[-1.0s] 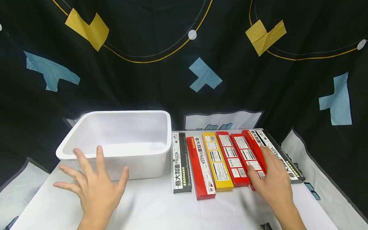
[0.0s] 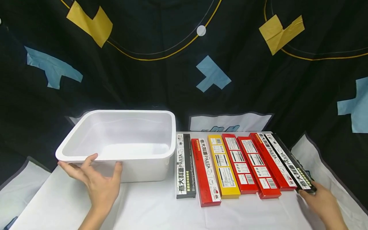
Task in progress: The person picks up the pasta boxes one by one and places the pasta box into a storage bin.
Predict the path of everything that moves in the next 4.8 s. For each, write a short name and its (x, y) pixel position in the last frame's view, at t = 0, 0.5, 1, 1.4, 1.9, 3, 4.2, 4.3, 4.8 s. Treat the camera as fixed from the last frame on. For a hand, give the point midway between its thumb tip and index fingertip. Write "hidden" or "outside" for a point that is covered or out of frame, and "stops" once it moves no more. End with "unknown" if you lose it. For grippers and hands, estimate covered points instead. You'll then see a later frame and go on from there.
black pasta box: (289, 161) (291, 160) (299, 159) (307, 158) (292, 145) (228, 125) (168, 124) (163, 124) (146, 124)
right hand: (300, 184) (301, 181) (318, 173) (333, 169) (325, 156) (267, 126) (199, 117) (194, 116) (174, 114)

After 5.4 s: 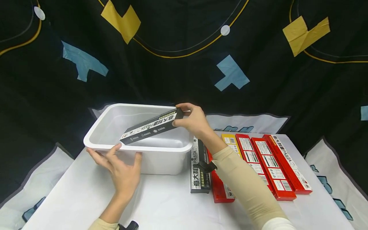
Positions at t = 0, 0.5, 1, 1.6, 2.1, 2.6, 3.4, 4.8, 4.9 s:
black pasta box: (152, 127) (148, 128) (148, 128) (153, 141) stops
right hand: (172, 115) (164, 117) (165, 116) (169, 113) (182, 118) (193, 122) (226, 132) (300, 165) (300, 168)

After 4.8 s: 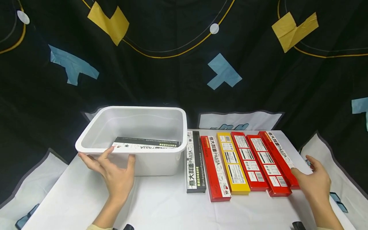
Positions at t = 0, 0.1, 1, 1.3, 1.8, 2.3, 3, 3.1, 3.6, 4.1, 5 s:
red pasta box with white stripe: (281, 157) (281, 157) (281, 157) (284, 154) (292, 153) (296, 149) (281, 133) (277, 131) (247, 122) (212, 118) (157, 136)
right hand: (295, 160) (295, 164) (289, 177) (295, 169) (307, 159) (312, 153) (303, 142) (300, 140) (277, 129) (244, 125) (184, 130)

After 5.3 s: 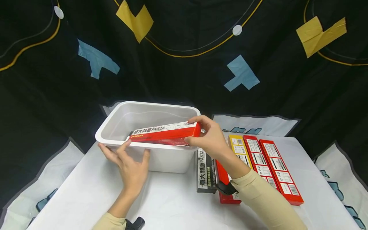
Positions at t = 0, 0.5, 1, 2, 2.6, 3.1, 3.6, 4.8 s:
red pasta box with white stripe: (165, 134) (159, 136) (157, 137) hidden hidden hidden hidden hidden
right hand: (184, 129) (164, 130) (161, 133) (180, 128) (206, 135) (242, 143) (259, 150) (281, 189)

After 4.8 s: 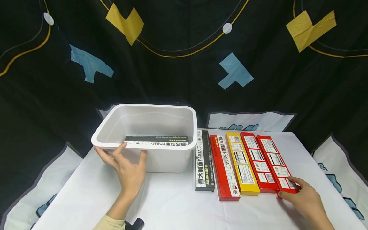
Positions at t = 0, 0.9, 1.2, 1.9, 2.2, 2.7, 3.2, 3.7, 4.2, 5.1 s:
red pasta box with white labels: (277, 163) (285, 158) (287, 156) (292, 133) (285, 128) (263, 116) (236, 110) (204, 112) (178, 118) (158, 126)
right hand: (280, 184) (298, 170) (302, 164) (310, 144) (305, 138) (290, 123) (263, 113) (232, 108) (202, 111) (172, 116)

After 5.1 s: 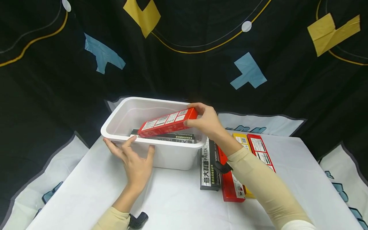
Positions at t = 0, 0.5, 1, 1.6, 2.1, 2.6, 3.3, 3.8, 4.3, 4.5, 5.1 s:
red pasta box with white labels: (168, 123) (164, 120) (164, 120) (165, 129) stops
red pasta box with white labels: (261, 153) (261, 153) (261, 153) (261, 153) (261, 153) (261, 153) (261, 153) (261, 153) (261, 153) (261, 153) (267, 162)
right hand: (182, 113) (179, 110) (183, 110) (189, 112) (215, 113) (243, 124) (270, 144) (273, 158) (268, 173) (268, 178) (267, 186)

